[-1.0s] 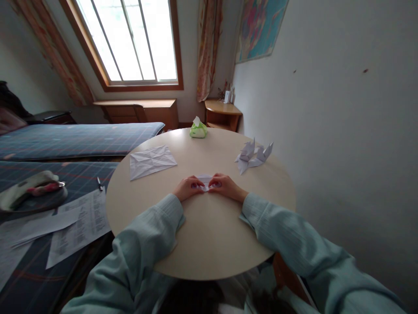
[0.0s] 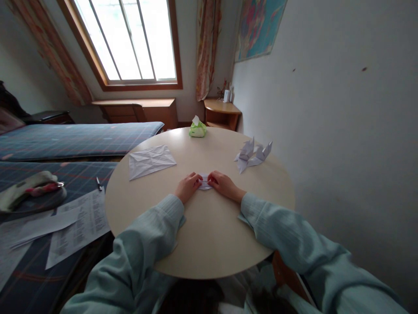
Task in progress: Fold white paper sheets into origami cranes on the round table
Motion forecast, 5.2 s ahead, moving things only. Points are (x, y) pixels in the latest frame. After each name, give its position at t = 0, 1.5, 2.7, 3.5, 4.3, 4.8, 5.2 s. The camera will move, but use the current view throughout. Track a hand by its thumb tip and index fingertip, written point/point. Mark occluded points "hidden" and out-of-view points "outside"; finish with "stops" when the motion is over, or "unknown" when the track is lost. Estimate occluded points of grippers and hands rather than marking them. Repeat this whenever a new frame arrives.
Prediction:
white origami paper crane: (204, 182) (207, 188) stops
left hand: (201, 183)/(204, 182) (202, 183)/(199, 188) (203, 185)/(205, 186) (204, 191)/(207, 189) (208, 196)/(211, 188) (207, 190)/(209, 190) (206, 189)/(210, 186)
right hand: (209, 183)/(208, 182) (211, 179)/(214, 183) (212, 185)/(213, 184) (215, 191)/(210, 190) (214, 195)/(213, 193) (214, 191)/(213, 192) (214, 189)/(211, 187)

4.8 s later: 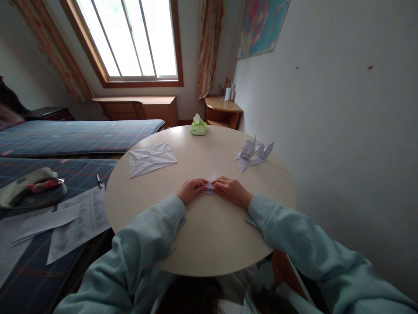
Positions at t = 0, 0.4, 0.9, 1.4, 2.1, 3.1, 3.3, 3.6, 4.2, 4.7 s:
white origami paper crane: (210, 187) (209, 187) (210, 187) (210, 185) (207, 183) (203, 177) (202, 177) (205, 181) (205, 180) (208, 185)
left hand: (207, 188)/(209, 189) (206, 187)/(210, 184) (202, 194)/(210, 186) (202, 191)/(210, 186) (199, 176)/(198, 178) (204, 172)/(207, 176) (206, 173)/(208, 177) (209, 177)/(210, 180) (210, 176)/(212, 177) (217, 190)/(217, 185)
right hand: (214, 190)/(213, 190) (214, 187)/(211, 185) (221, 195)/(211, 189) (219, 193)/(212, 188) (212, 182)/(214, 184) (208, 173)/(211, 179) (207, 173)/(212, 177) (206, 176)/(214, 182) (205, 175)/(212, 174) (210, 170)/(213, 176)

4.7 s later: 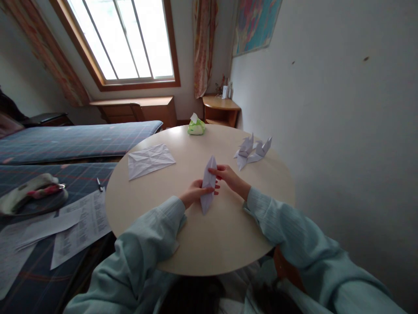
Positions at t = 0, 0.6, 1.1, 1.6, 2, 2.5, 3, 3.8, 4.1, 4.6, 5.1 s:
white origami paper crane: (208, 184) (203, 177) (207, 175) stops
left hand: (217, 189)/(217, 184) (212, 179)/(211, 174) (207, 172)/(212, 172) (207, 173)/(211, 175) (207, 177)/(211, 179) (206, 173)/(213, 172) (207, 176)/(208, 178) (205, 171)/(204, 177) (205, 170)/(203, 173) (206, 173)/(206, 176) (207, 172)/(202, 169)

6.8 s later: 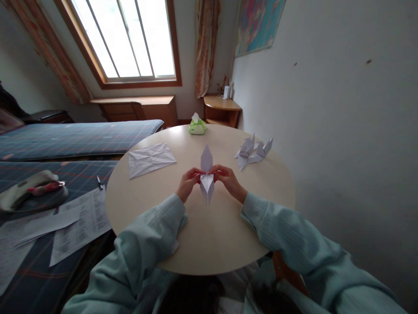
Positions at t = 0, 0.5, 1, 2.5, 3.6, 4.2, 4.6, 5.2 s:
white origami paper crane: (207, 175) (207, 175) (207, 175) (208, 167) (206, 171) (206, 171) (206, 174) (206, 179)
left hand: (204, 175)/(204, 175) (204, 175)/(204, 176) (202, 176)/(205, 175) (204, 170)/(206, 168) (209, 181)/(207, 178) (206, 177)/(205, 177) (207, 184)/(201, 166) (203, 176)/(204, 175)
right hand: (211, 175)/(211, 175) (212, 176)/(210, 175) (210, 174)/(208, 174) (212, 172)/(208, 169) (209, 175)/(208, 173) (208, 176)/(208, 170) (212, 169)/(211, 166) (208, 176)/(208, 177)

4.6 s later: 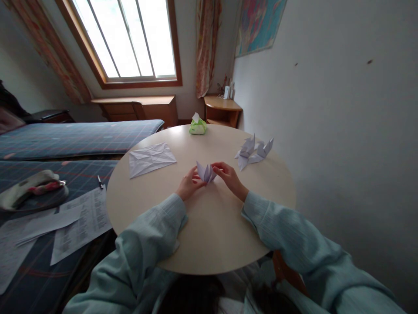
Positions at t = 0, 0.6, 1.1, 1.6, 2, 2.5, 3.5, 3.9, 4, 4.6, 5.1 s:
white origami paper crane: (206, 174) (207, 179) (206, 184) (207, 185) (207, 185) (210, 184) (212, 188) (212, 189) (211, 188) (212, 185) (213, 185)
left hand: (207, 184)/(201, 166) (204, 176)/(205, 175) (203, 175)/(203, 176) (203, 175)/(202, 177) (202, 177)/(200, 177) (206, 175)/(203, 177) (204, 173)/(206, 173) (204, 176)/(200, 173) (203, 175)/(201, 174) (202, 170)/(199, 171) (202, 172)/(202, 172)
right hand: (213, 169)/(211, 166) (208, 176)/(208, 177) (208, 175)/(210, 178) (208, 175)/(212, 179) (209, 176)/(211, 178) (209, 177)/(211, 176) (212, 184)/(207, 180) (210, 184)/(210, 182) (210, 184)/(210, 182) (208, 177)/(213, 177) (209, 176)/(214, 176)

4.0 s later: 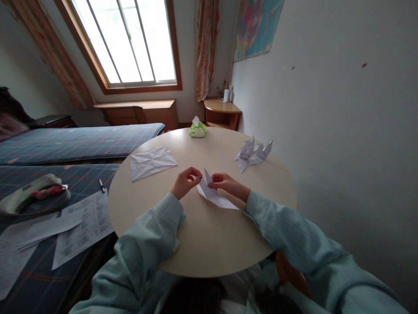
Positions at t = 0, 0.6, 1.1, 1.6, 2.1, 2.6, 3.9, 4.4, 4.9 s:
white origami paper crane: (211, 191) (212, 188) (212, 188) (212, 187) (210, 190) (212, 186) (210, 191) (210, 192) (215, 183)
left hand: (203, 178)/(200, 177) (201, 174)/(199, 174) (202, 175)/(201, 174) (204, 175)/(202, 175) (202, 174)/(199, 176) (202, 174)/(201, 173) (198, 171)/(197, 167) (201, 174)/(200, 170) (208, 179)/(209, 178)
right hand: (209, 186)/(210, 185) (208, 180)/(213, 180) (209, 179)/(213, 179) (209, 178)/(213, 179) (207, 182)/(211, 182) (209, 178)/(214, 178) (207, 183)/(211, 183) (206, 183)/(210, 183) (214, 171)/(217, 172)

